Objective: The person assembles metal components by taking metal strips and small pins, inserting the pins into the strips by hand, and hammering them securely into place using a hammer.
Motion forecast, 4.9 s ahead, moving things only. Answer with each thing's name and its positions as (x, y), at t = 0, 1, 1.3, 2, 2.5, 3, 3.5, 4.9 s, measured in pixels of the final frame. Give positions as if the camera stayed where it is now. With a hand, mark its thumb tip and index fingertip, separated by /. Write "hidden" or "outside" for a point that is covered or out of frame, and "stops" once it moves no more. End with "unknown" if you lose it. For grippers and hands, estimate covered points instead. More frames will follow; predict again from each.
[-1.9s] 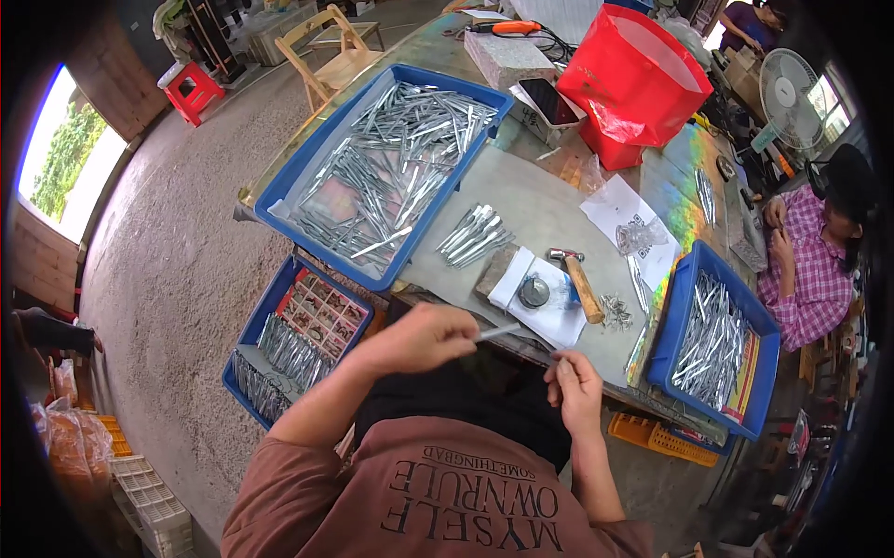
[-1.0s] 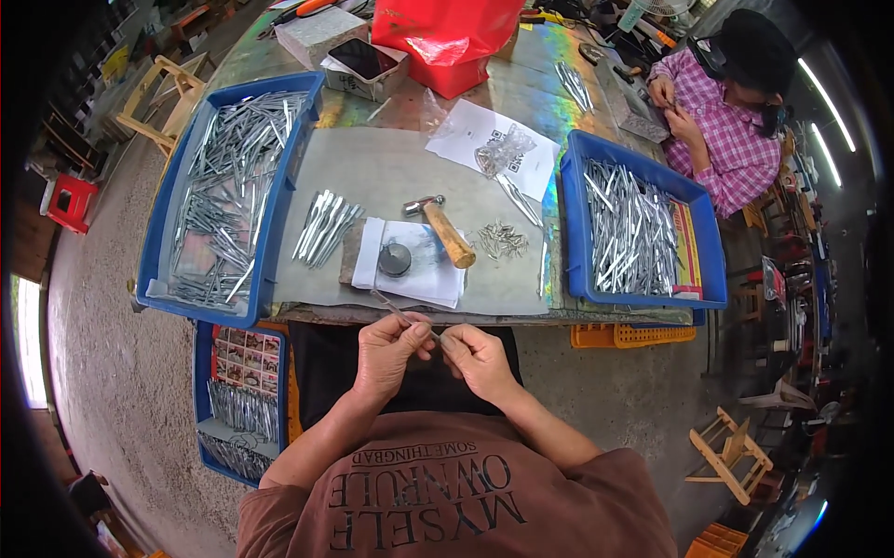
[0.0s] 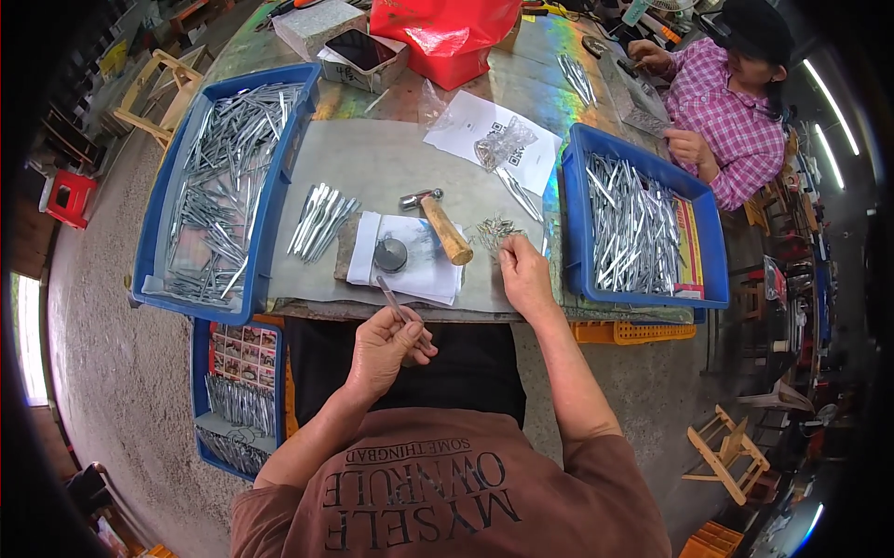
thin silver metal strip: (397, 306) (403, 308) (404, 308) (405, 308) (406, 309) (442, 294) (431, 296) (390, 295)
small metal pin: hidden (504, 254) (500, 261) (510, 269) (505, 269) (461, 304) (446, 312) (433, 312)
right hand: (504, 253)/(507, 248) (510, 260)/(502, 251) (508, 263)/(499, 261) (513, 262)/(505, 257) (510, 265)/(504, 264) (472, 306)/(468, 303) (458, 315)/(461, 311) (441, 312)/(438, 322)

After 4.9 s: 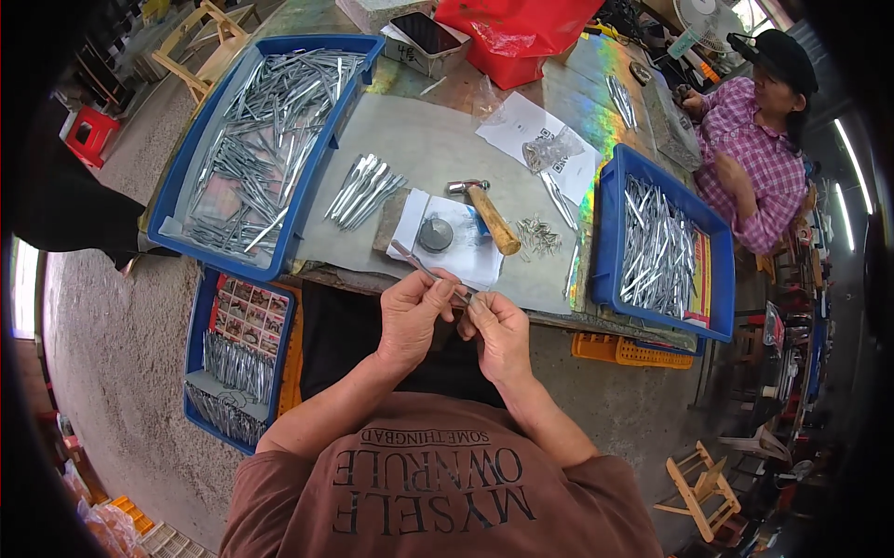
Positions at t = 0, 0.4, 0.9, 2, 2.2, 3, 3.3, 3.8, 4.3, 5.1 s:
wooden-handled ball-peen hammer: (489, 215) (489, 215) (489, 215) (487, 215) (496, 199) (536, 216) (666, 193) (523, 222) (525, 225) (534, 237)
thin silver metal strip: (429, 273) (405, 258) (418, 203) (451, 216) (454, 217) (461, 213) (465, 214) (463, 214) (461, 218) (458, 210)
small metal pin: (468, 297) (450, 291) hidden hidden hidden hidden hidden hidden hidden hidden
left hand: (447, 282)/(455, 280) (424, 265)/(432, 264) (434, 212)/(437, 217) (451, 228)/(451, 219) (454, 225)/(455, 221) (457, 225)/(456, 218) (460, 226)/(457, 220) (459, 225)/(455, 221) stops
right hand: (476, 298)/(470, 308) (457, 290)/(454, 300) (491, 300)/(482, 313) (486, 217)/(489, 207) (501, 224)/(501, 198) (570, 287)/(575, 225) (634, 278)/(657, 210) (563, 291)/(563, 236) (573, 290)/(576, 233) (541, 280)/(545, 240)

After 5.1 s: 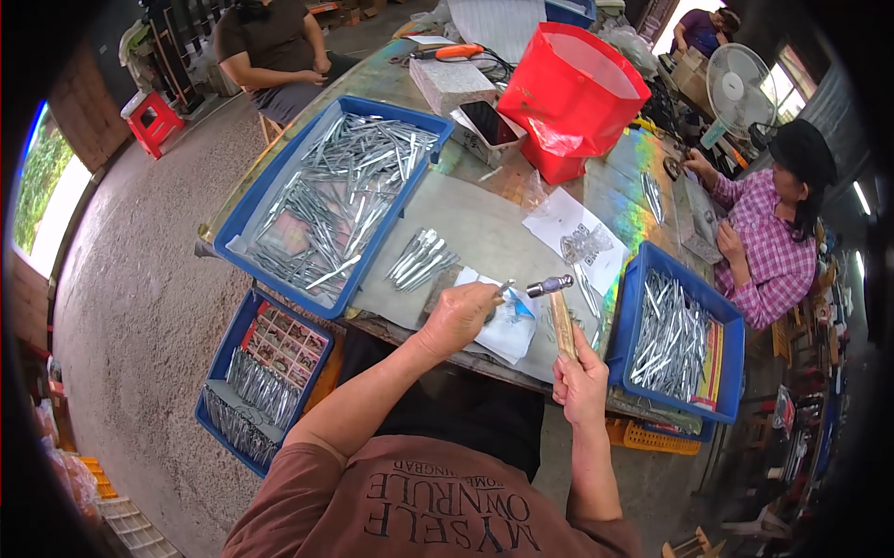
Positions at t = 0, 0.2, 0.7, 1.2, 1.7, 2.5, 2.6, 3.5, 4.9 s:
wooden-handled ball-peen hammer: (562, 318) (561, 313) (539, 301) (533, 298) stops
thin silver metal strip: (501, 289) (484, 268) (447, 252) (412, 231) hidden hidden hidden hidden hidden
left hand: (499, 300)/(494, 299) (491, 282)/(485, 282) (467, 261)/(471, 266) (429, 247)/(433, 252) (416, 266)/(408, 266) (339, 256)/(337, 251) (327, 272)/(325, 266) (461, 387)/(465, 382) (478, 392)/(478, 388)
right hand: (563, 355)/(570, 322) (560, 352)/(568, 319) (541, 318)/(537, 294) (551, 308)/(542, 296) (585, 332)/(567, 322) (581, 342)/(561, 342) (579, 342)/(560, 341) (501, 386)/(493, 372) (570, 338)/(568, 337)

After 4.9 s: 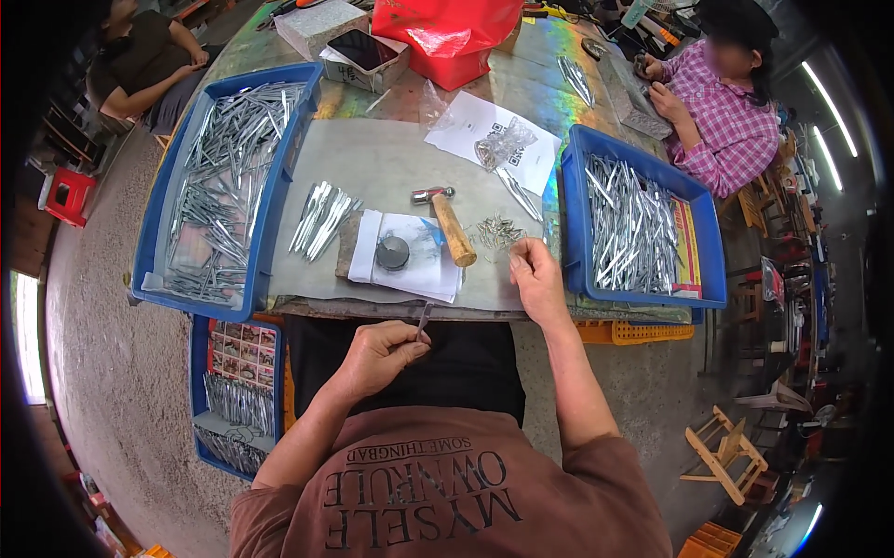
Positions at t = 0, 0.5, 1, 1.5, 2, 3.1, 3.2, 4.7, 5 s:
wooden-handled ball-peen hammer: (448, 223) (448, 223) (448, 223) (448, 223) (448, 223) (448, 223) (448, 223) (482, 219) (524, 179)
thin silver metal strip: (422, 326) (425, 310) (418, 298) (387, 295) (386, 294) (369, 215) (370, 215) (412, 227) (412, 226)
small metal pin: hidden (484, 296) (443, 319) (431, 323) (427, 319) hidden hidden hidden hidden
left hand: (425, 345)/(424, 341) (436, 333)/(440, 334) (433, 324)/(440, 329) (401, 302)/(408, 298) (408, 305)/(409, 300) (389, 225)/(391, 226) (390, 226)/(392, 226) (411, 240)/(408, 234) (411, 240)/(407, 235)
right hand: (514, 254)/(512, 254) (489, 292)/(485, 295) (449, 319)/(449, 318) (437, 319)/(433, 332) (437, 315)/(433, 326) (462, 312)/(449, 329) (463, 312)/(450, 329) (512, 276)/(504, 235) (561, 275)/(572, 196)

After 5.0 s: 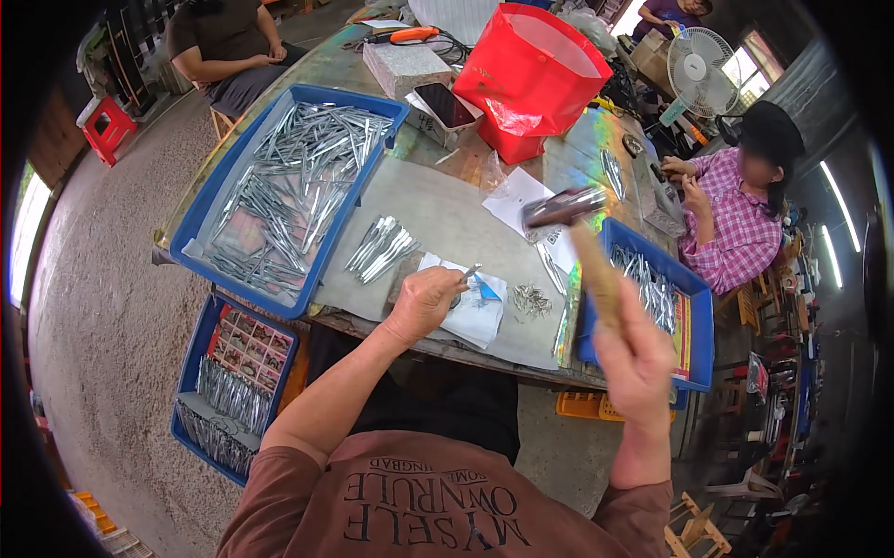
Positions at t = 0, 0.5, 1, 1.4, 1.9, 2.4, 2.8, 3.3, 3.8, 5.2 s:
wooden-handled ball-peen hammer: (591, 258) (643, 245) (668, 236) (551, 278) (504, 286) (495, 281) stops
thin silver metal strip: (467, 275) (470, 277) (473, 278) (471, 277) (418, 237) (379, 242) hidden hidden hidden hidden
left hand: (462, 286)/(460, 281) (466, 285)/(464, 281) (467, 287)/(464, 284) (465, 287)/(461, 286) (441, 255)/(446, 260) (387, 263)/(384, 266) (379, 262)/(376, 260) (376, 259)/(372, 254) (290, 250)/(296, 248) (441, 372)/(446, 367)
right hand: (598, 331)/(617, 275) (636, 331)/(659, 272) (643, 324)/(667, 265) (568, 338)/(575, 288) (513, 305)/(515, 276) (522, 285)/(509, 275) (546, 311)/(529, 301) (544, 317)/(527, 311) (545, 323)/(527, 321) (485, 368)/(482, 384)

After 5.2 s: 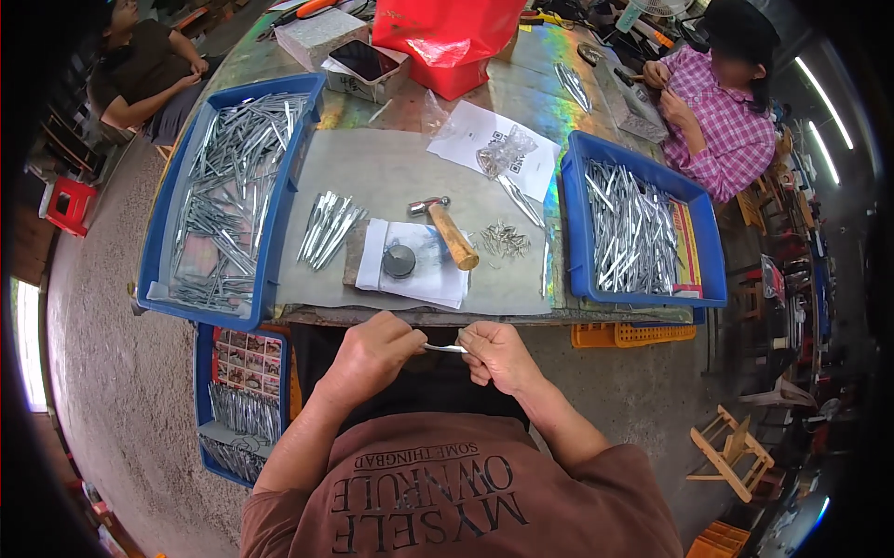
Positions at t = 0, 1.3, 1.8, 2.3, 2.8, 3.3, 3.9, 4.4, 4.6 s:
thin silver metal strip: (441, 347) (402, 299) (404, 298) (407, 294) (382, 280) (363, 237) (376, 226) (393, 229) (408, 230)
small metal pin: hidden (479, 308) (444, 326) (448, 320) (427, 303) hidden hidden hidden hidden
left hand: (415, 347)/(418, 340) (418, 313)/(424, 313) (413, 302)/(421, 301) (422, 301)/(430, 300) (394, 280)/(400, 281) (381, 236)/(387, 240) (395, 234)/(396, 232) (403, 240)/(400, 236) (410, 244)/(405, 238)
right hand: (464, 331)/(465, 349) (484, 310)/(481, 307) (450, 333)/(452, 318) (453, 318)/(463, 301) (435, 300)/(444, 281) (461, 302)/(457, 293) unknown

